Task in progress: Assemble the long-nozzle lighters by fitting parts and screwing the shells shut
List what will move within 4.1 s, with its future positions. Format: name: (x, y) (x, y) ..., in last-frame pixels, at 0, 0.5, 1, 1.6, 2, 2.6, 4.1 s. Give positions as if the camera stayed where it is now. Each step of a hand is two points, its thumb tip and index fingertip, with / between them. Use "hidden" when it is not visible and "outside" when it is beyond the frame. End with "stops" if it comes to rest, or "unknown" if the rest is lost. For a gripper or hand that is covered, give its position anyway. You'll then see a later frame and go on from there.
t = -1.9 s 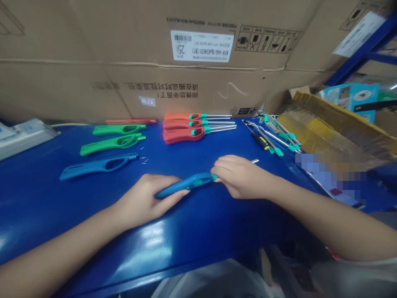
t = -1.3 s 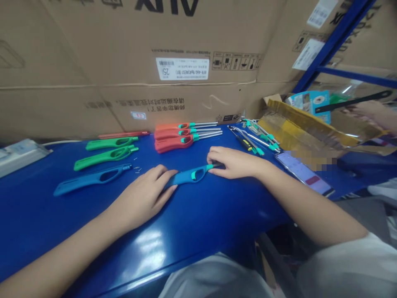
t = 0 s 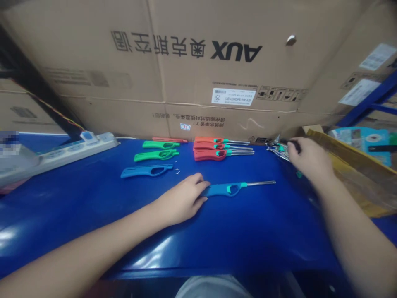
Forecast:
black and yellow screwdriver: (293, 147) (219, 134) (192, 141) (191, 145) (207, 129) (236, 157) (237, 161)
tiny silver screw: hidden hidden hidden hidden (180, 155) (213, 174) (214, 187)
left hand: (206, 197)/(212, 186) (211, 204)/(215, 191) (214, 207)/(216, 190) (213, 207)/(216, 190) (217, 209)/(220, 191) (218, 199)/(220, 184) (215, 192)/(216, 190)
right hand: (288, 146)/(286, 144) (226, 124)/(223, 128) (188, 136)/(191, 139) (185, 144)/(187, 144) (217, 114)/(216, 123) (238, 145)/(240, 152) (240, 148)/(239, 153)

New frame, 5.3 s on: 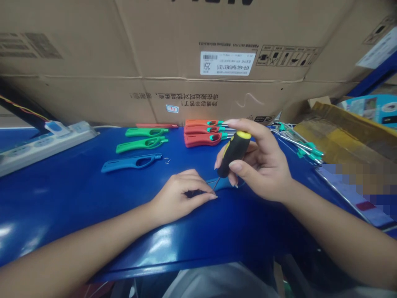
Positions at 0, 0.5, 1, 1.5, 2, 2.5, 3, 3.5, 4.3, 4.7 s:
tiny silver screw: (214, 192) (212, 184) (211, 187) (208, 186) (208, 187) (208, 188) hidden hidden hidden hidden
left hand: (216, 198)/(217, 198) (215, 197)/(216, 185) (212, 192)/(213, 192) (211, 198)/(215, 178) (208, 196)/(214, 180) (209, 197)/(214, 182) (209, 197)/(210, 189) stops
right hand: (231, 164)/(228, 126) (233, 157)/(239, 121) (233, 158)/(235, 120) (225, 161)/(225, 128) (223, 169)/(222, 134) (222, 170)/(221, 135) (220, 170)/(220, 135) (224, 170)/(214, 136) (226, 170)/(217, 141) (224, 170)/(218, 144)

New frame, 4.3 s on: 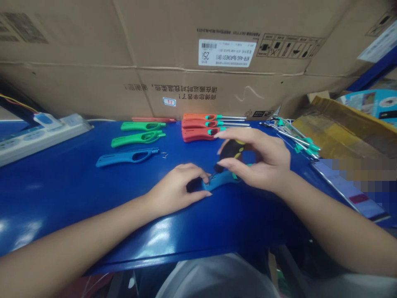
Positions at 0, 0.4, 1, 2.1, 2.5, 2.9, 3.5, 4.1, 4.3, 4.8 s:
right hand: (224, 163)/(215, 132) (222, 162)/(216, 135) (231, 154)/(215, 129) (229, 158)/(215, 134) (226, 155)/(216, 132) (225, 159)/(216, 135) (225, 158)/(214, 132) (233, 153)/(211, 132) (226, 158)/(214, 137) (231, 151)/(215, 127)

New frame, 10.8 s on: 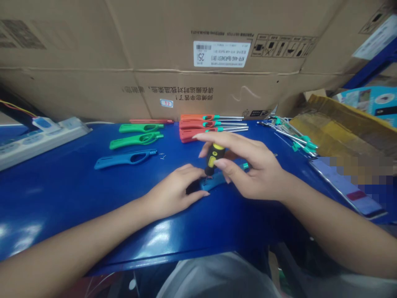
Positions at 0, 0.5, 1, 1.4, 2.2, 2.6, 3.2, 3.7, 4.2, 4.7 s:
blue long-nozzle lighter: (220, 178) (215, 184) (230, 175) (218, 163) (208, 143) (209, 142) (210, 142) (213, 142) (208, 106) (209, 110)
black and yellow screwdriver: (213, 160) (216, 165) (264, 127) (287, 110) (267, 125) hidden hidden hidden (271, 138) (271, 138)
left hand: (208, 194)/(212, 180) (209, 192)/(213, 183) (202, 190)/(209, 176) (193, 172)/(197, 164) (188, 149)/(190, 143) (188, 148)/(191, 142) (188, 149)/(190, 142) (193, 149)/(196, 144) (190, 111)/(190, 108) (191, 114)/(192, 112)
right hand: (215, 162)/(197, 142) (207, 172)/(189, 157) (241, 132)/(236, 114) (275, 113)/(275, 110) (265, 143)/(256, 135) (253, 136)/(248, 130) (237, 146)/(231, 140) (240, 141)/(234, 139) (236, 142)/(229, 143) (232, 148)/(224, 146)

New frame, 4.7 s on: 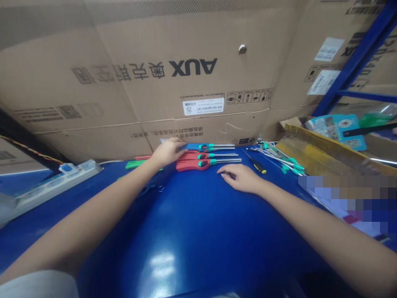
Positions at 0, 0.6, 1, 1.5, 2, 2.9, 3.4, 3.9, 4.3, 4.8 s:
blue long-nozzle lighter: (200, 147) (202, 149) (202, 149) (202, 149) (203, 147) (195, 152) (186, 152) (191, 152) (195, 152) (196, 152)
left hand: (186, 149)/(188, 146) (194, 165)/(197, 157) (193, 169)/(195, 159) (194, 166)/(196, 158) (196, 166)/(195, 160) stops
right hand: (224, 176)/(217, 175) (222, 176)/(215, 167) (221, 175)/(216, 162) (225, 162)/(223, 154) (219, 150)/(219, 144) (214, 153)/(214, 147) (206, 151)/(206, 146) unknown

